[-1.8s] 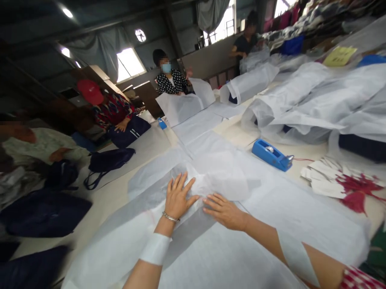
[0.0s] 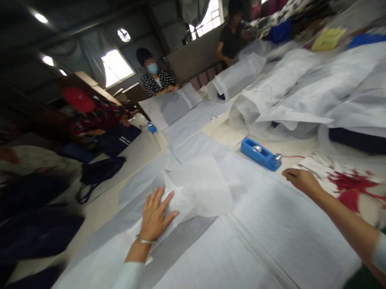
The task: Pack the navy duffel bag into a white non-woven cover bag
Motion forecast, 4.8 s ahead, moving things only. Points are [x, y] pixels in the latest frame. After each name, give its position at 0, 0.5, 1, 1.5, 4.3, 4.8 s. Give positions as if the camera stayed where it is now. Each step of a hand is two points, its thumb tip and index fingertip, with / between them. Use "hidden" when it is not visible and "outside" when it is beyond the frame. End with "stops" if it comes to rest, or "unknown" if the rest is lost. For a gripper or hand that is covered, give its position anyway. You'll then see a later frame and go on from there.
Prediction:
white non-woven cover with navy duffel bag inside: [154, 226] [138, 242] [125, 250] [127, 252] hidden [173, 223]

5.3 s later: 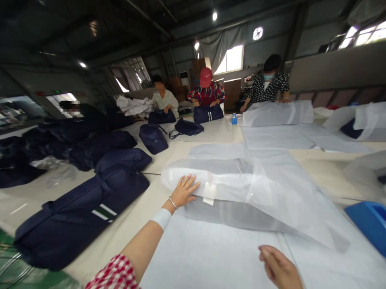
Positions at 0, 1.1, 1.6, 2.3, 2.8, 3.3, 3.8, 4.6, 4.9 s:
white non-woven cover with navy duffel bag inside: [238, 195] [221, 185] [218, 185] [219, 187] [229, 188] [225, 187] [208, 185] stops
white paper hang tag: [209, 194] [209, 194] [209, 194] [209, 194] [209, 194] [209, 194] [211, 199] [210, 205] [208, 203]
left hand: [194, 198]/[198, 183] [187, 193]/[192, 189] [197, 190]/[198, 174] [198, 194]/[199, 175] [179, 208]/[173, 205] unknown
right hand: [251, 246]/[249, 251] [195, 191]/[194, 197] [195, 192]/[194, 198] [197, 194]/[194, 203] [199, 230]/[199, 232] [211, 221]/[215, 221] [211, 205]/[212, 213] [210, 214]/[210, 219] [224, 210]/[226, 201]

